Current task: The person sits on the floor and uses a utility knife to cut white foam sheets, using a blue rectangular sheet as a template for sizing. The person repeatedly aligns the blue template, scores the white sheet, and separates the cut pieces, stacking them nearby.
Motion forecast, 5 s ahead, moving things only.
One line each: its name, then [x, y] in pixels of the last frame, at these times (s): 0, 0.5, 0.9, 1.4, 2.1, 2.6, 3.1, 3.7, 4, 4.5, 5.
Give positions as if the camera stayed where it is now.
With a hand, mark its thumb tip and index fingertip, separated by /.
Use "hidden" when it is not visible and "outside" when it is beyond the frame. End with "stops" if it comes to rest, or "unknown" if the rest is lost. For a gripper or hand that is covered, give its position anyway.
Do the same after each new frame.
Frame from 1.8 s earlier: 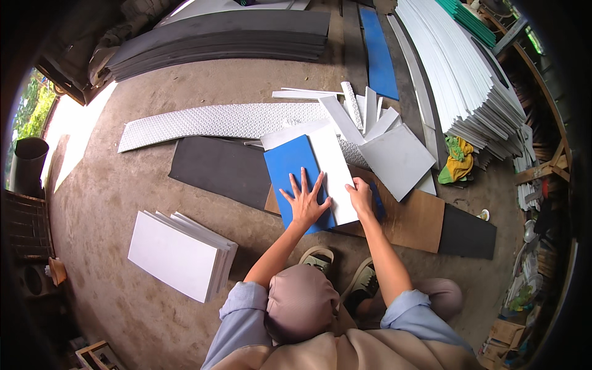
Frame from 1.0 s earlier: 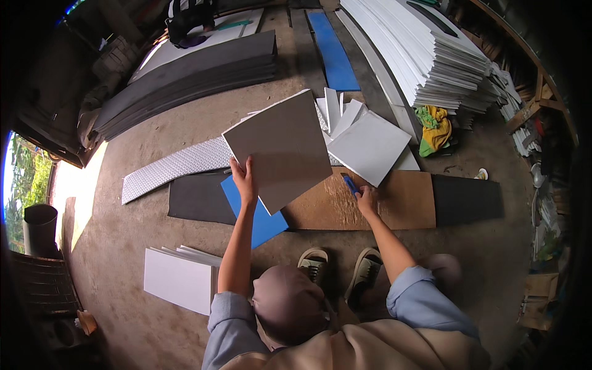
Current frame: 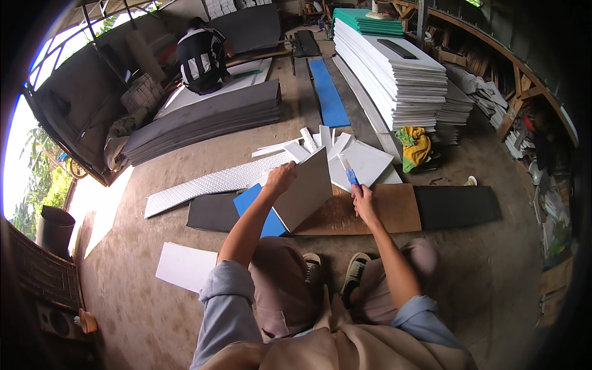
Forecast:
blue utility knife: [352, 177] [331, 181] [328, 186] [324, 185] [322, 185] [322, 183] [321, 183] [322, 190] [322, 186] [327, 217] [328, 224]
left hand: [296, 176]/[292, 168] [308, 174]/[309, 167] [309, 174]/[310, 166] [309, 173]/[307, 169] [308, 179]/[310, 173] [309, 177]/[309, 172] [308, 175]/[307, 171] [315, 174]/[311, 171] [318, 172]/[312, 169] [320, 180]/[311, 174] [318, 178]/[311, 173]
right hand: [354, 186]/[354, 195] [330, 188]/[338, 187] [330, 194]/[336, 196] [324, 195]/[332, 194] [324, 195]/[331, 193] [323, 192]/[330, 194] [323, 192]/[329, 194] [322, 198]/[328, 200] [322, 193]/[328, 195] [328, 222]/[332, 224] [328, 229]/[333, 228]

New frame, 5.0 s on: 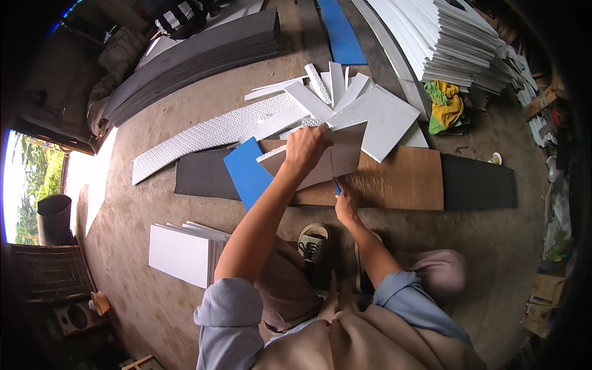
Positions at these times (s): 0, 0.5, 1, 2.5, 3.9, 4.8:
white foam sheet: [314, 157] [291, 125] [312, 123] [179, 259] stops
white foam sheet: [381, 120] [381, 120] [381, 120] [381, 120] [375, 121] [315, 153]
blue utility knife: [337, 189] [356, 196] [378, 182] [378, 182] [419, 159] [339, 165]
left hand: [330, 145]/[321, 137] [273, 111]/[261, 112] [274, 123]/[274, 127] [195, 246]/[166, 247] [360, 137]/[353, 136] [262, 204]/[235, 205]
right hand: [337, 195]/[343, 193] [354, 203]/[363, 198] [352, 165]/[362, 159] [212, 211]/[207, 204] [416, 167]/[424, 157] [342, 176]/[343, 161]

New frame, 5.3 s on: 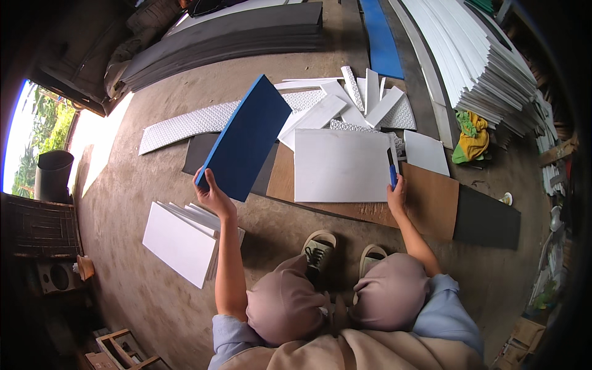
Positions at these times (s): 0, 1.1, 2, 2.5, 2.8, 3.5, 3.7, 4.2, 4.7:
blue rectangular template sheet: [242, 139] [341, 178] [356, 178] [355, 179] stops
blue utility knife: [393, 174] [411, 195] [411, 195] [411, 195] [411, 195] [411, 195] [411, 195] hidden hidden
left hand: [206, 170]/[208, 169] [298, 179]/[295, 167] [313, 182]/[313, 167] [311, 184]/[312, 170] [310, 184]/[311, 170] [305, 184]/[305, 173] [307, 183]/[307, 171] [309, 210]/[310, 178] [355, 206]/[352, 166]
right hand: [389, 184]/[397, 172] [385, 187]/[391, 171] [399, 188]/[405, 171] [398, 188]/[403, 172] [401, 185]/[404, 176] [395, 184]/[397, 177] [396, 183]/[398, 176] [393, 184]/[397, 183] [393, 185]/[397, 186]

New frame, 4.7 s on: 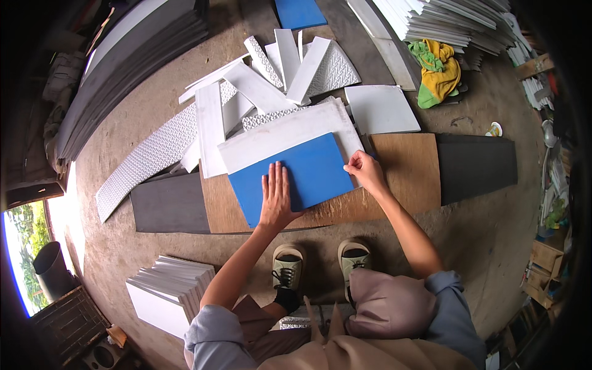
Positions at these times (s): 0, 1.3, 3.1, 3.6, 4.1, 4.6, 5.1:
blue utility knife: hidden [394, 160] [345, 157] [364, 186] [372, 209] [373, 214] [348, 155]
left hand: [306, 210]/[284, 168] [342, 198]/[335, 155] [341, 197]/[328, 150] unknown
right hand: [346, 167]/[352, 166] [384, 165]/[388, 154] [333, 144]/[339, 140] [346, 162]/[348, 165] [358, 196]/[361, 192] [360, 201]/[365, 196] [334, 145]/[340, 143]

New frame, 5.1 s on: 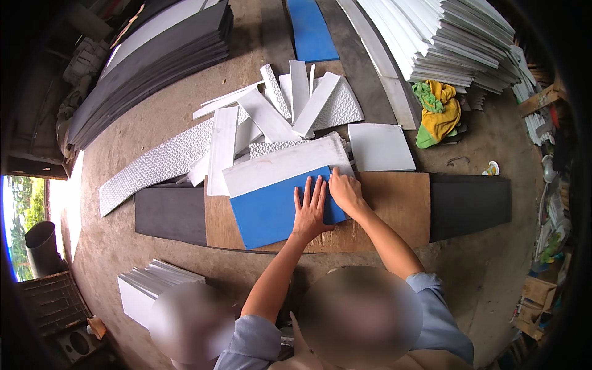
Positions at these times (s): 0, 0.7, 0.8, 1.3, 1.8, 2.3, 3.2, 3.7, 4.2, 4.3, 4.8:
blue rectangular template sheet: [289, 207] [289, 207] [289, 207] [291, 200] [301, 226] [296, 221] [287, 196] [294, 194] stops
white foam sheet: [292, 187] [292, 187] [292, 187] [293, 187] [303, 213] [302, 210] [311, 210] stops
blue utility knife: [340, 190] [359, 249] [357, 246] [359, 200] [362, 225] [353, 226] [352, 207] [361, 210] [361, 210] [361, 210] [357, 182]
left hand: [334, 228]/[323, 183] [334, 225]/[323, 180] [334, 224]/[323, 180] [256, 219]/[232, 210] [267, 240]/[245, 232] [256, 240]/[243, 232] [243, 215]/[230, 208] [251, 216]/[239, 208] [249, 216]/[237, 206] [249, 216]/[237, 207] [322, 210]/[313, 178]
right hand: [332, 179]/[337, 177] [348, 229]/[352, 222] [349, 232]/[354, 227] [348, 180]/[353, 175] [354, 207]/[361, 202] [343, 222]/[350, 218] [341, 206]/[346, 199] [350, 208]/[356, 200] [351, 210]/[357, 201] [351, 209]/[356, 201] [354, 178]/[359, 175]

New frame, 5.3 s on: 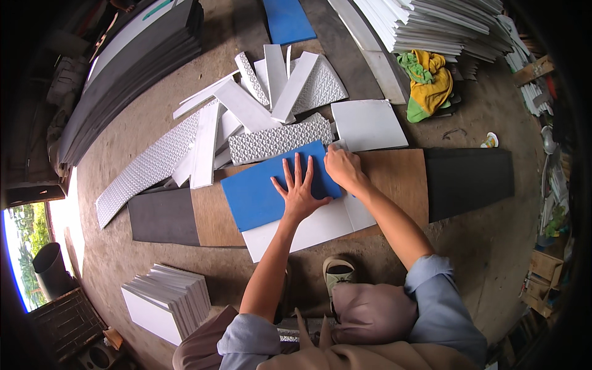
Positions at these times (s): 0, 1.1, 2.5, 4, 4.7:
white foam sheet: [297, 199] [297, 199] [297, 199] [254, 244] [235, 218]
blue utility knife: [337, 167] [342, 163] [373, 194] [411, 189] [348, 190]
right hand: [327, 154]/[334, 154] [332, 155]/[338, 154] [362, 183]/[371, 177] [372, 169]/[404, 157] [344, 197]/[339, 179]

